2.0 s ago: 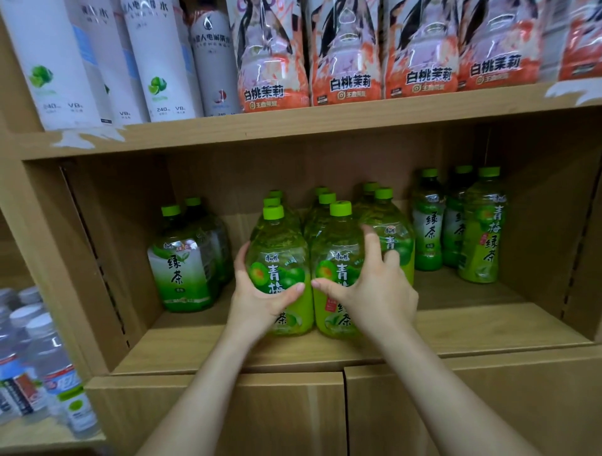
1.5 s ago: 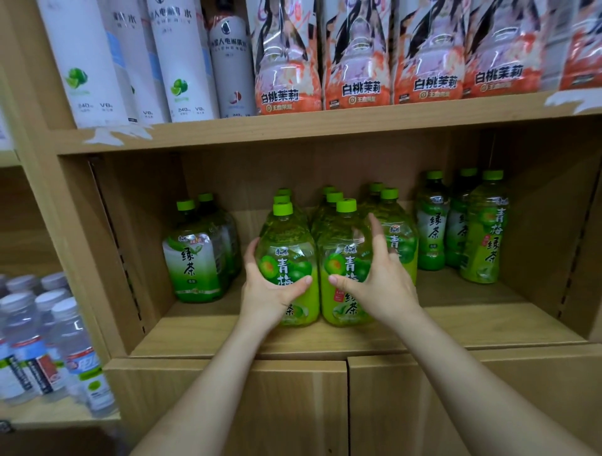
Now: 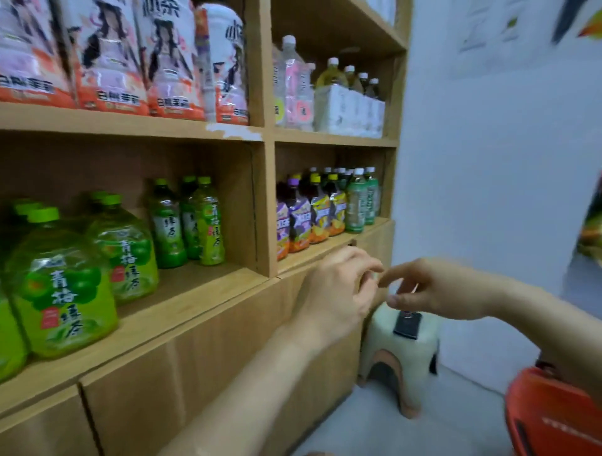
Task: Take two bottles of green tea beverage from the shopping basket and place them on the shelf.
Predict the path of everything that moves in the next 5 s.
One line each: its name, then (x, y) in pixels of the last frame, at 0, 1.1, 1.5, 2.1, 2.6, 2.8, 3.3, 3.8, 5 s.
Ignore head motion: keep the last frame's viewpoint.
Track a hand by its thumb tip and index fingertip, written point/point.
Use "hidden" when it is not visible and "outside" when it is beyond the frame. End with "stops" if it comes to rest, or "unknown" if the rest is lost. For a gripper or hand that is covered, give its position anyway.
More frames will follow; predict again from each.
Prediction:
slim green tea bottle: hidden outside outside outside outside outside outside outside (247, 231)
slim green tea bottle: hidden outside outside outside outside outside outside (583, 326) (196, 247)
left hand: (370, 273)/(380, 268) outside outside outside outside outside outside/(601, 451) (588, 358)/(560, 311) (210, 252)/(188, 241)
right hand: (382, 302)/(373, 288) outside outside outside outside outside outside outside/(597, 323) (231, 241)/(247, 215)

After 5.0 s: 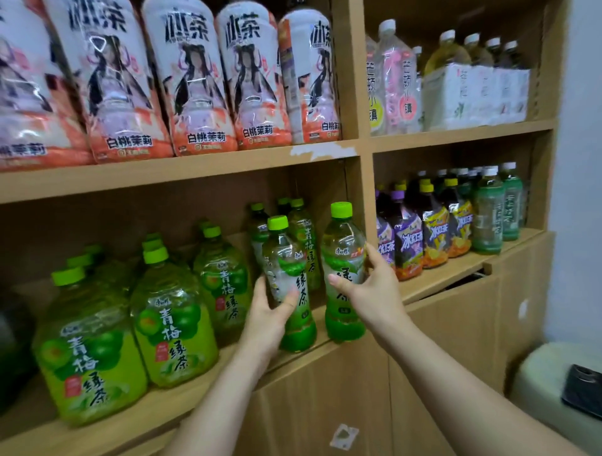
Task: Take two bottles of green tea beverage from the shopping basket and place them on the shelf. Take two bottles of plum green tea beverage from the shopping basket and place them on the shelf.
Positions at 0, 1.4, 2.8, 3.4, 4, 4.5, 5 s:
slim green tea bottle: (343, 273) (327, 259) hidden hidden hidden hidden hidden
slim green tea bottle: (288, 284) (272, 240) stops
left hand: (303, 290)/(281, 274) (332, 277)/(302, 254) outside unknown
right hand: (325, 280)/(344, 247) (334, 289)/(345, 261) unknown

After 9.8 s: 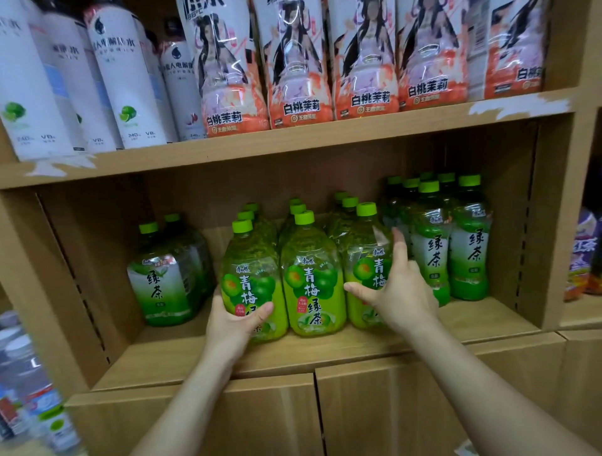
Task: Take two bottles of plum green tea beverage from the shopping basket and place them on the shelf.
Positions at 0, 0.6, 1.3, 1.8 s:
large plum green tea bottle: (252, 284) (250, 283) (250, 280) (239, 285)
left hand: (275, 308)/(242, 285) (271, 306)/(217, 263) (274, 320)/(266, 267) (266, 325)/(264, 266)
right hand: (345, 283)/(398, 228) (324, 299)/(386, 233) (351, 297)/(363, 238) (387, 307)/(386, 231)

